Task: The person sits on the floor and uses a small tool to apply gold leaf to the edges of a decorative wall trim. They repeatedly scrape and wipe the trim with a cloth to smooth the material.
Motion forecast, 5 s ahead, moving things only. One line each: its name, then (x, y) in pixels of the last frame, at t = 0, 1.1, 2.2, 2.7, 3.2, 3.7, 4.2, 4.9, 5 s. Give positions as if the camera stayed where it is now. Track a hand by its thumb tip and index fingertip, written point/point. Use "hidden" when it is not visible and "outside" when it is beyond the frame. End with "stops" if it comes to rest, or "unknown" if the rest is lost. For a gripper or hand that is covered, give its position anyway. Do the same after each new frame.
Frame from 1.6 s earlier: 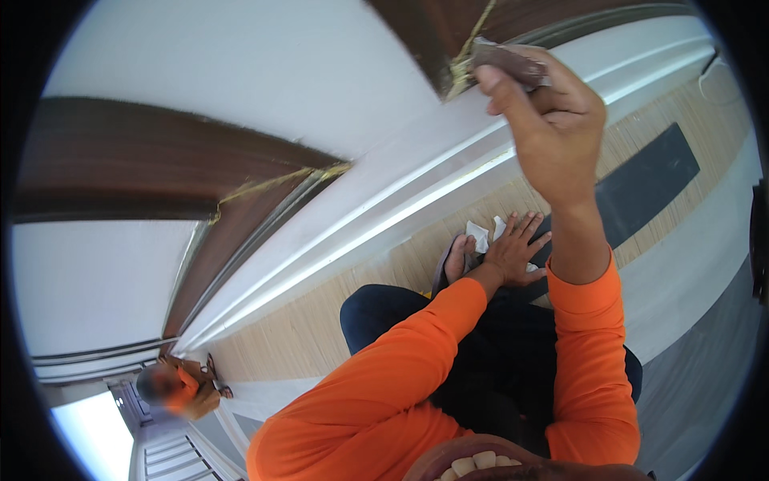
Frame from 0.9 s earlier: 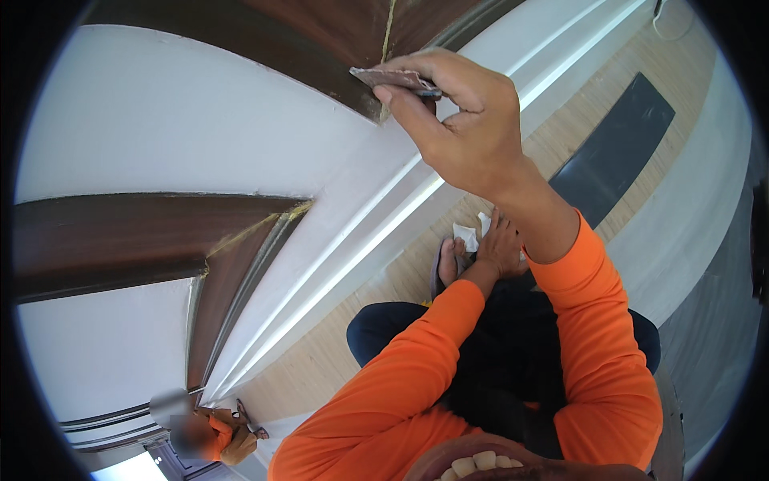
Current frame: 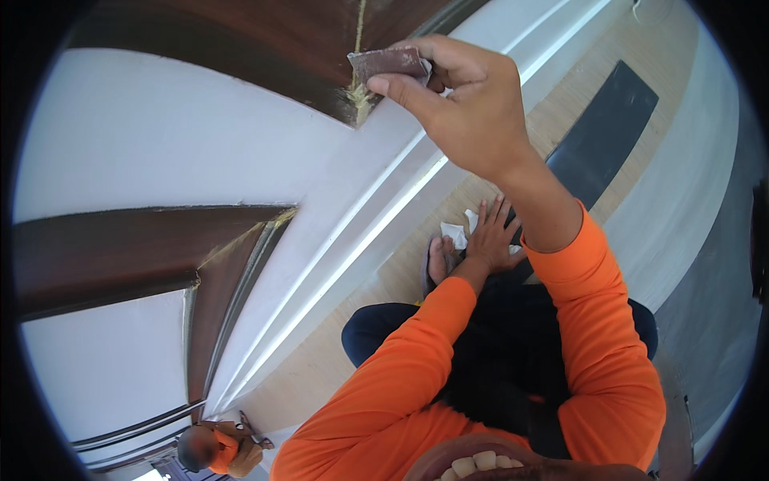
folded brown sandpaper: (389, 65) (362, 75) (366, 79) (377, 58) (415, 33) (414, 66) (413, 92) (412, 81) (415, 83)
right hand: (375, 86)/(380, 61) (360, 86)/(361, 70) (361, 84)/(361, 70) (382, 62)/(374, 49) (409, 56)/(391, 32) (441, 116)/(383, 60) (395, 104)/(397, 93) (394, 90)/(403, 82) (395, 90)/(405, 81)

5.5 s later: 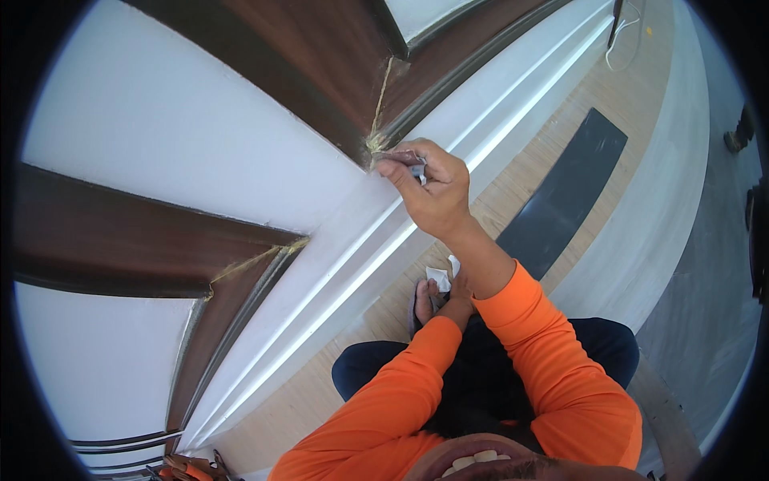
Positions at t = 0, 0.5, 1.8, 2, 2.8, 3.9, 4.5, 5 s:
folded brown sandpaper: (398, 159) (398, 156) (472, 211) (431, 231) (333, 320) (360, 323) (361, 328) (354, 324)
crumpled white cloth: (454, 265) hidden (476, 272) (456, 286) (415, 124) (381, 104) (401, 100) (390, 210)
left hand: (503, 270)/(497, 246) (501, 275)/(502, 252) (469, 245)/(471, 225) (426, 244)/(439, 237) (330, 340)/(335, 305) (360, 336)/(364, 315) (363, 338)/(366, 317) (353, 336)/(357, 312)
right hand: (381, 162)/(390, 149) (381, 160)/(388, 149) (469, 211)/(462, 202) (446, 239)/(436, 217) (439, 137)/(424, 119) (394, 140)/(399, 94) (403, 151)/(394, 120) (407, 227)/(397, 207)

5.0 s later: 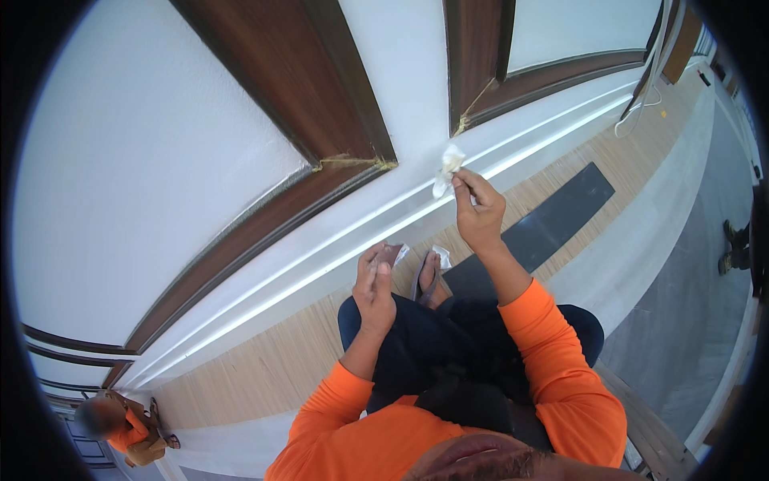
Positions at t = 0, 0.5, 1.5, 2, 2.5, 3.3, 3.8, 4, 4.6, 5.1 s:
folded brown sandpaper: (387, 256) (391, 277) (435, 311) (458, 282) (481, 273) (444, 258) (449, 185) (446, 165) (417, 157) (417, 152)
crumpled white cloth: (449, 170) (419, 274) (425, 335) (449, 303) (450, 300) (417, 284) (433, 275) (430, 275) (435, 268) (435, 268)
left hand: (385, 264)/(390, 249) (380, 279)/(394, 270) (416, 308)/(418, 286) (449, 290)/(444, 282) (453, 287)/(448, 285) (433, 270)/(430, 267) (443, 270)/(442, 263) stops
right hand: (451, 190)/(449, 173) (458, 250)/(454, 246) (445, 335)/(439, 311) (468, 290)/(459, 283) (481, 278)/(476, 267) (436, 262)/(434, 253) (437, 185)/(438, 180) (432, 168)/(436, 162) (403, 158)/(410, 151) (405, 156)/(412, 151)

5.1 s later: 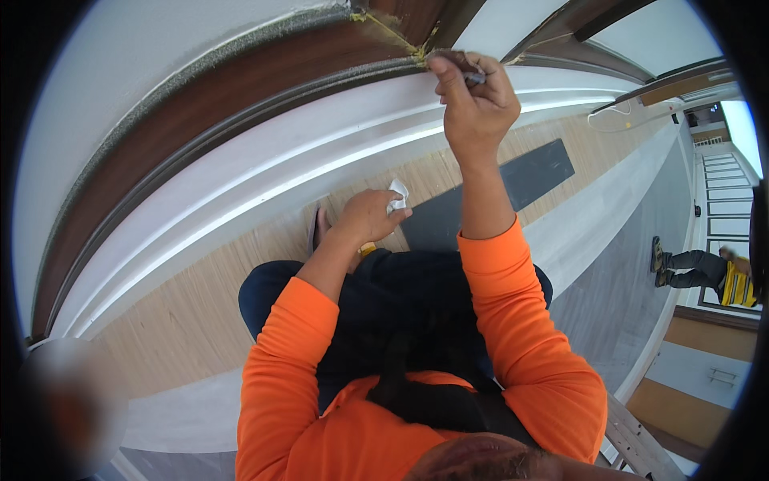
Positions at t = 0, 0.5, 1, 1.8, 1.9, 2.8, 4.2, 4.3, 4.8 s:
folded brown sandpaper: (454, 64) (458, 69) (454, 64) (462, 98) (451, 92) (390, 164) (416, 40) (402, 45) (417, 57)
crumpled white cloth: (394, 207) (392, 207) (389, 208) (403, 204) (402, 204) (378, 202) (390, 190) (387, 192) (395, 179)
left hand: (409, 213)/(397, 200) (405, 216)/(393, 202) (404, 218)/(391, 203) (411, 179)/(408, 184) (410, 180)/(409, 185) (362, 169)/(374, 155) (385, 145)/(392, 143) (385, 145)/(392, 142) (409, 170)/(402, 169)
right hand: (435, 64)/(447, 61) (434, 72)/(444, 71) (428, 65)/(442, 61) (444, 91)/(445, 84) (432, 86)/(436, 77) (383, 170)/(375, 159) (382, 35)/(412, 22) (374, 42)/(394, 27) (388, 49)/(398, 31)

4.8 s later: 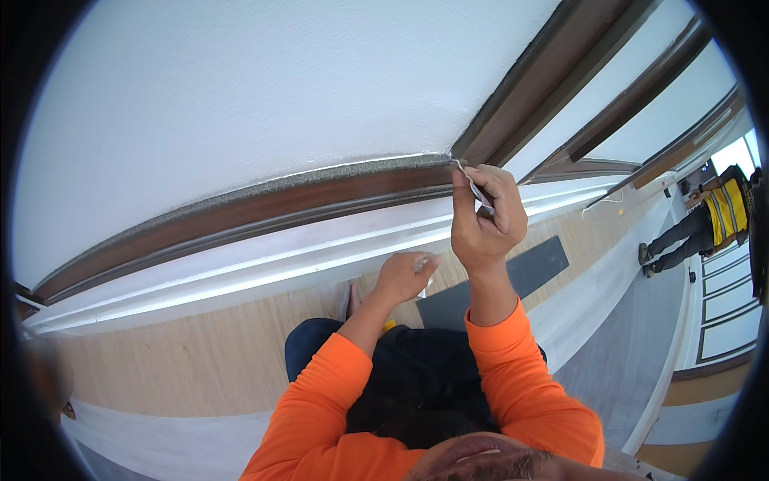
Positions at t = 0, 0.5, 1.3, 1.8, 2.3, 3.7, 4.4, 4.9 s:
folded brown sandpaper: (475, 188) (471, 188) (474, 195) (462, 182) (462, 187) (501, 169) (423, 187) (437, 190)
left hand: (437, 263)/(429, 261) (438, 286)/(427, 275) (439, 288)/(426, 274) (441, 288)/(427, 274) (439, 287)/(425, 274) (435, 288)/(424, 274) (410, 303)/(412, 291) (397, 294)/(403, 280)
right hand: (455, 178)/(467, 170) (454, 173)/(464, 165) (460, 190)/(471, 180) (455, 175)/(461, 161) (453, 184)/(462, 170) (477, 170)/(484, 160) (420, 193)/(444, 167) (424, 190)/(449, 167)

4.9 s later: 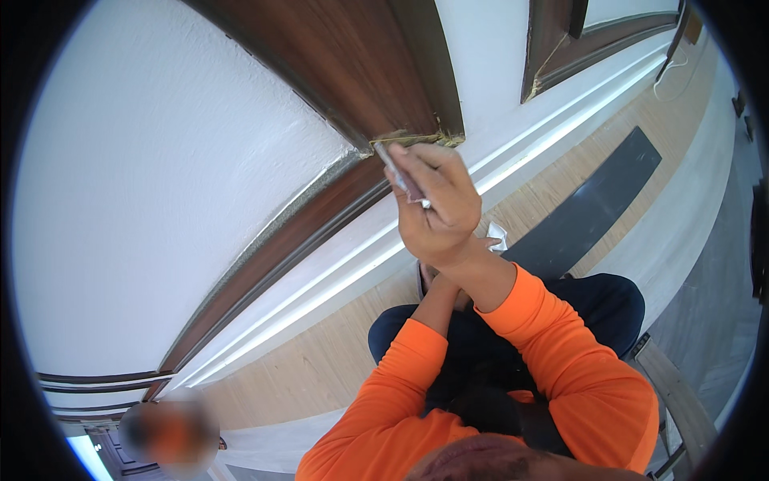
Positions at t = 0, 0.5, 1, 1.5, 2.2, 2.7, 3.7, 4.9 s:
folded brown sandpaper: (400, 173) (380, 167) (379, 170) (410, 167) (406, 152) (382, 183) (462, 157) (429, 137)
left hand: (484, 251)/(487, 233) (489, 260)/(493, 240) (485, 256)/(489, 236) (500, 263)/(494, 237) (506, 256)/(498, 231) (513, 256)/(503, 230) (504, 246)/(501, 224) (508, 251)/(507, 226)
right hand: (395, 175)/(390, 147) (384, 170)/(382, 139) (383, 171)/(378, 141) (392, 169)/(392, 160) (390, 163)/(403, 145) (391, 181)/(384, 160) (438, 158)/(439, 137) (411, 137)/(419, 128)

